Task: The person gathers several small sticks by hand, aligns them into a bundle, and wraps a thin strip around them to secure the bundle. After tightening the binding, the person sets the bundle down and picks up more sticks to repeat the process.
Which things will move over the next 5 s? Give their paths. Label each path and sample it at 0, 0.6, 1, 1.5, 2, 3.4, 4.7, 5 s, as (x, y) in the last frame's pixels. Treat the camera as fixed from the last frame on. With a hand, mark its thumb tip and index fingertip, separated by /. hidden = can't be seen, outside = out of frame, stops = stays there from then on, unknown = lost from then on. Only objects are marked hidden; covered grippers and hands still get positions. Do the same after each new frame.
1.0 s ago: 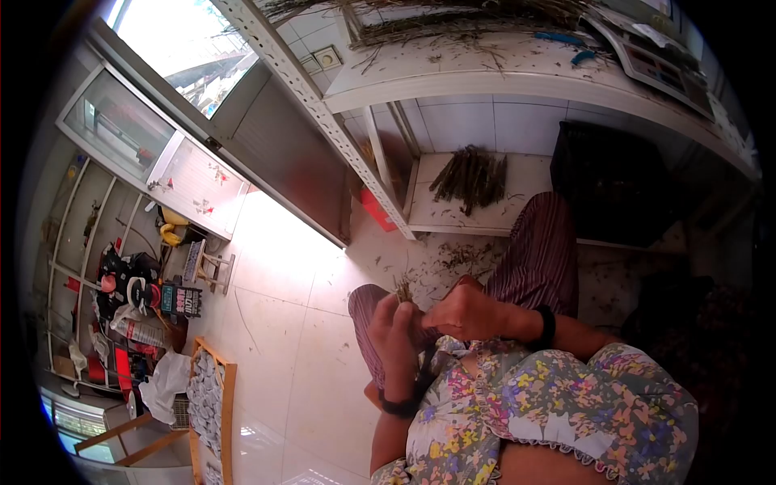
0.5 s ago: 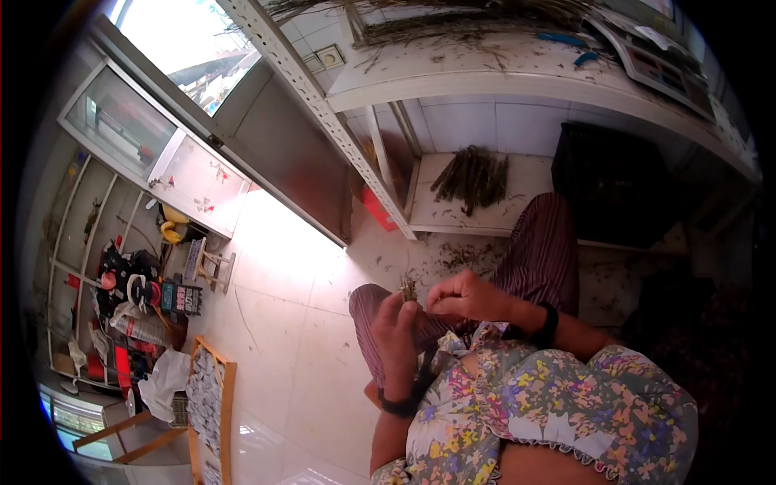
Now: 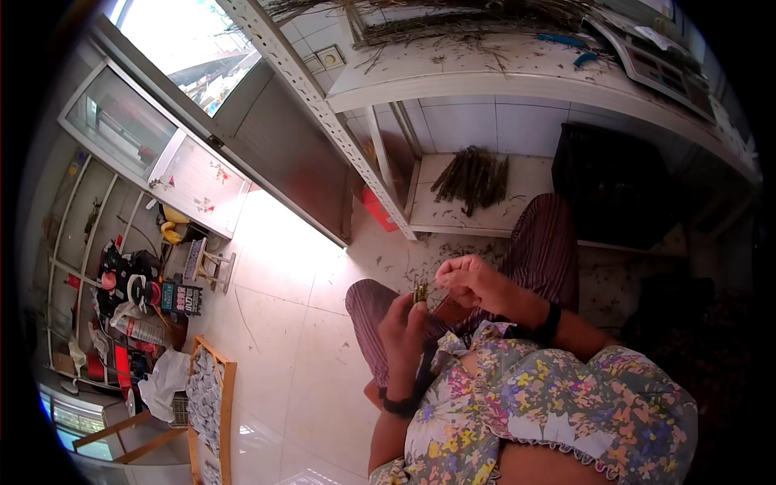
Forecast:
thin binding strip: (433, 291) (429, 302) (427, 309) (437, 305) (435, 304) hidden hidden hidden
left hand: (421, 304)/(419, 296) (415, 302)/(414, 293) (415, 305)/(413, 294) (425, 304)/(422, 294) (423, 305)/(418, 296) (424, 305)/(431, 308) (415, 305)/(417, 295) (413, 303)/(418, 296)
right hand: (442, 279)/(443, 284) (461, 259)/(451, 249) (435, 302)/(435, 308) (442, 287)/(441, 291) (443, 286)/(434, 288) (445, 294)/(444, 288) (430, 318)/(434, 315) (434, 319)/(431, 314)

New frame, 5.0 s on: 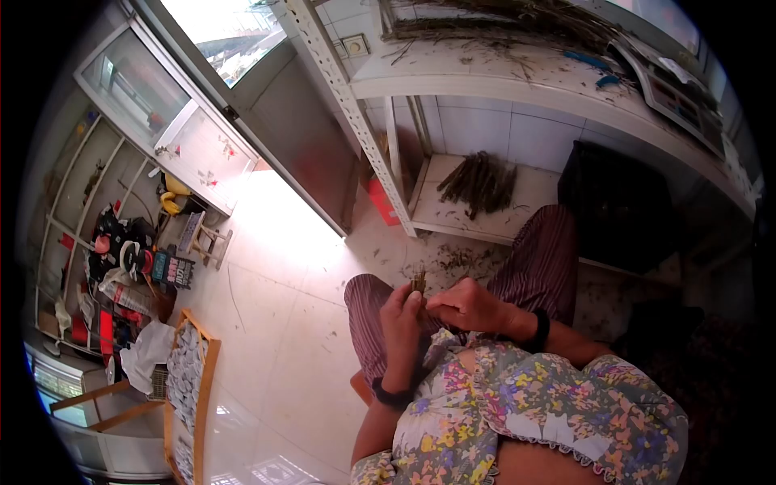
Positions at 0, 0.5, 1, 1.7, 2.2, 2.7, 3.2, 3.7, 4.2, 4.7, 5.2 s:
small bundle of sticks: (418, 285) (410, 284) (407, 282) (404, 284) (399, 284) (415, 287) (425, 286) stops
left hand: (417, 293)/(421, 287) (405, 290)/(414, 292) (403, 290)/(412, 291) (399, 292)/(407, 291) (393, 291)/(402, 290) (409, 292)/(417, 290) (423, 293)/(428, 291) (428, 296)/(428, 290) (424, 295)/(425, 293) (429, 296)/(429, 292) (424, 295)/(423, 291)
right hand: (435, 311)/(433, 306) (437, 295)/(436, 295) (458, 314)/(430, 306) (436, 307)/(433, 292) (498, 235)/(493, 231) (436, 298)/(434, 301) (439, 284)/(443, 284) (442, 282)/(441, 286) (444, 284)/(445, 288) (440, 282)/(441, 285) (441, 284)/(435, 286)

